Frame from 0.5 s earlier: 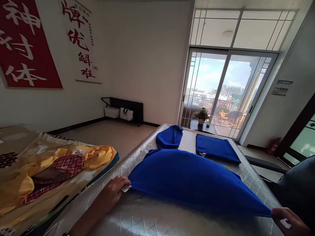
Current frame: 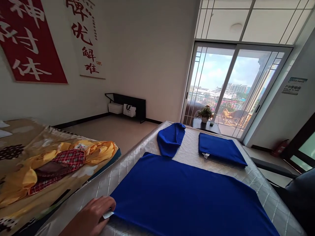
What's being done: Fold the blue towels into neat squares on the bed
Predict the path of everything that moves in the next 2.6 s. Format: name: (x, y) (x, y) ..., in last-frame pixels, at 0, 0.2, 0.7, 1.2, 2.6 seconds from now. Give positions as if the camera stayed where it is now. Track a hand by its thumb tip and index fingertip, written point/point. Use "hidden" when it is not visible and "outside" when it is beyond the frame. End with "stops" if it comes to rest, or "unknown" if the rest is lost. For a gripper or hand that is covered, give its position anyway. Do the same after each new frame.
blue towel: (190, 199) (186, 198) (182, 192) (182, 192) (193, 204)
crumpled blue towel: (170, 138) (170, 138) (173, 134) (175, 130) (175, 133)
left hand: (102, 221)/(112, 217) (106, 212)/(119, 205) (174, 150)/(173, 144) (179, 139)/(177, 135) (150, 151)/(151, 153)

